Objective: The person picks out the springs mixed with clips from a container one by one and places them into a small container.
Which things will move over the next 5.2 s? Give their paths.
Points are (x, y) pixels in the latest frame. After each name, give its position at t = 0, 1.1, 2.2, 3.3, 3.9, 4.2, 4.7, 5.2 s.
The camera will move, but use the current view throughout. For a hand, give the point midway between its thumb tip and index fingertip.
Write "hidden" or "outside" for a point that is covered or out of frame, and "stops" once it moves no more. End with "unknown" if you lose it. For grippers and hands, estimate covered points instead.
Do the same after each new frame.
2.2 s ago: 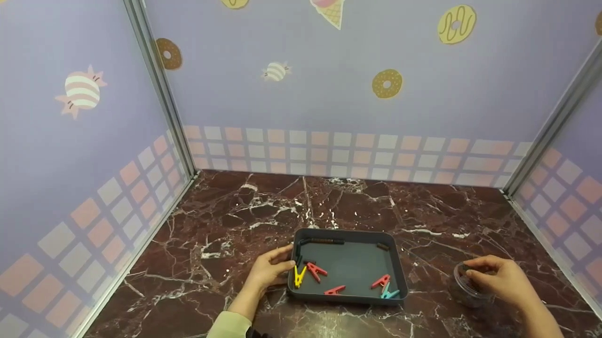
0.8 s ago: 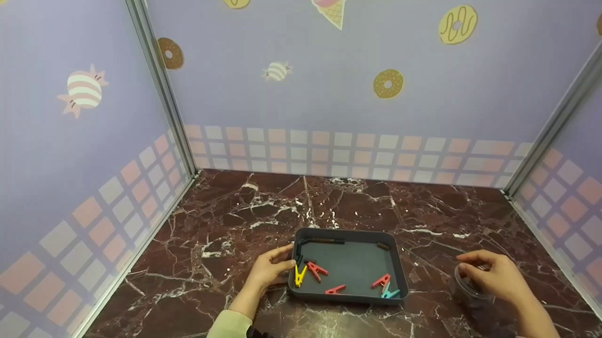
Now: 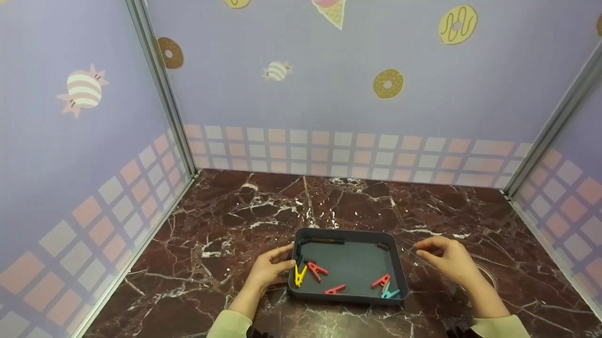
small brown spring: (383, 246) (380, 244) hidden (358, 253) (358, 252) (358, 251) (363, 247) (371, 250)
right hand: (411, 246) (374, 241) (373, 245) (353, 252) (352, 250) (352, 246) (357, 242) (366, 245)

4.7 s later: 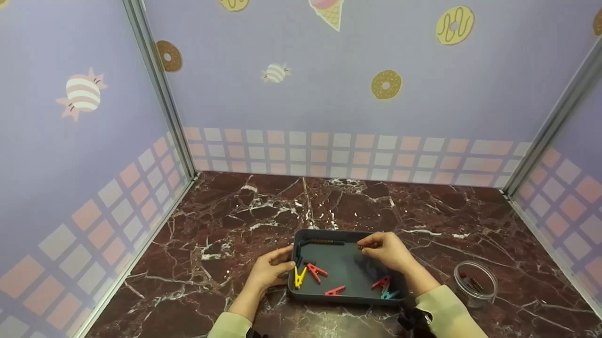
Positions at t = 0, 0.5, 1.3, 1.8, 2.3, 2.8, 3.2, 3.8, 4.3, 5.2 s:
small brown spring: (362, 248) (371, 251) (404, 252) (432, 253) (460, 259) (468, 269) (466, 274) hidden hidden hidden
right hand: (357, 243) (366, 246) (398, 247) (425, 248) (451, 254) (461, 265) (463, 270) (460, 267) (459, 261) (425, 248)

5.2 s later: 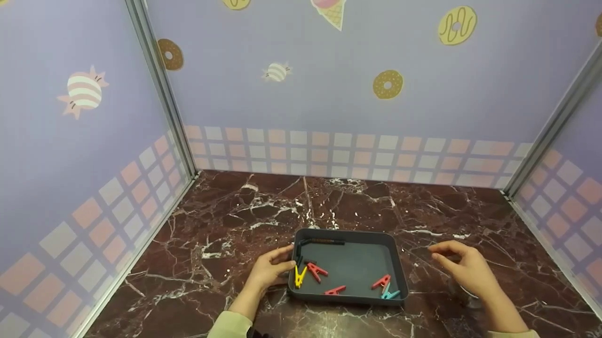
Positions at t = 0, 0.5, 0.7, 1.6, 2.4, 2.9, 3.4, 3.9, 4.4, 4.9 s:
right hand: (426, 248) (395, 242) (383, 239) (350, 230) (336, 238) (339, 241) (341, 248) (339, 250) (338, 247) (341, 240)

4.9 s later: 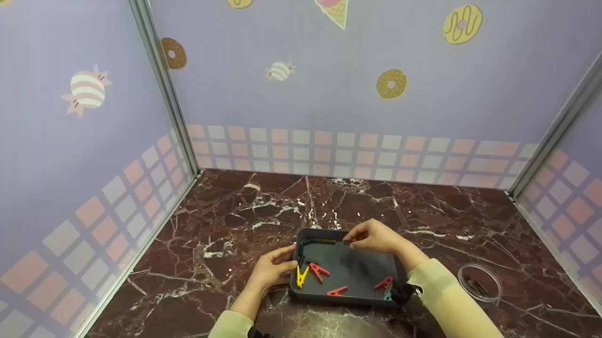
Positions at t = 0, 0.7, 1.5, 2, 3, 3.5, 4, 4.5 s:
small black spring: (347, 242) (368, 242) (422, 253) (454, 263) hidden hidden hidden hidden
right hand: (344, 241) (365, 240) (419, 250) (450, 260) (466, 273) (461, 264) (453, 258) (432, 249)

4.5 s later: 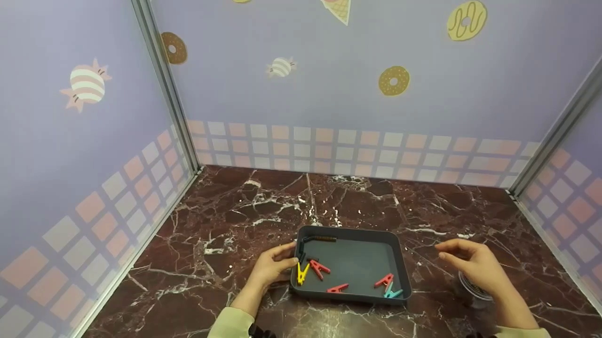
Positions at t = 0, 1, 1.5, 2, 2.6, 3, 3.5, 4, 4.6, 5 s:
small brown spring: (331, 239) (331, 239) (331, 239) (331, 239) (331, 239) (330, 241) (328, 243) stops
right hand: (433, 247) (376, 224) (351, 224) (333, 231) (329, 234) (329, 239) (325, 242) stops

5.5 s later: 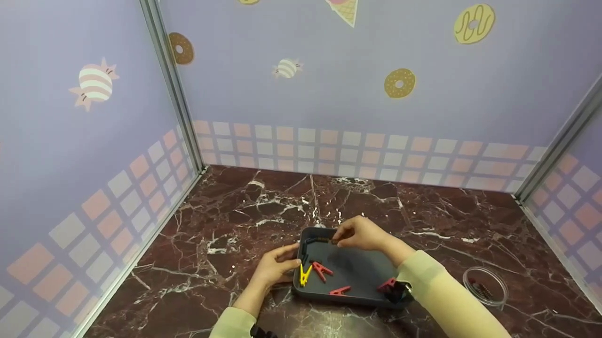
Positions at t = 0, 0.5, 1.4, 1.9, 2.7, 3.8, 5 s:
small brown spring: (334, 242) (352, 240) (397, 249) (428, 256) (474, 272) hidden hidden
right hand: (332, 240) (347, 239) (392, 247) (424, 254) (468, 269) (457, 255) (385, 237)

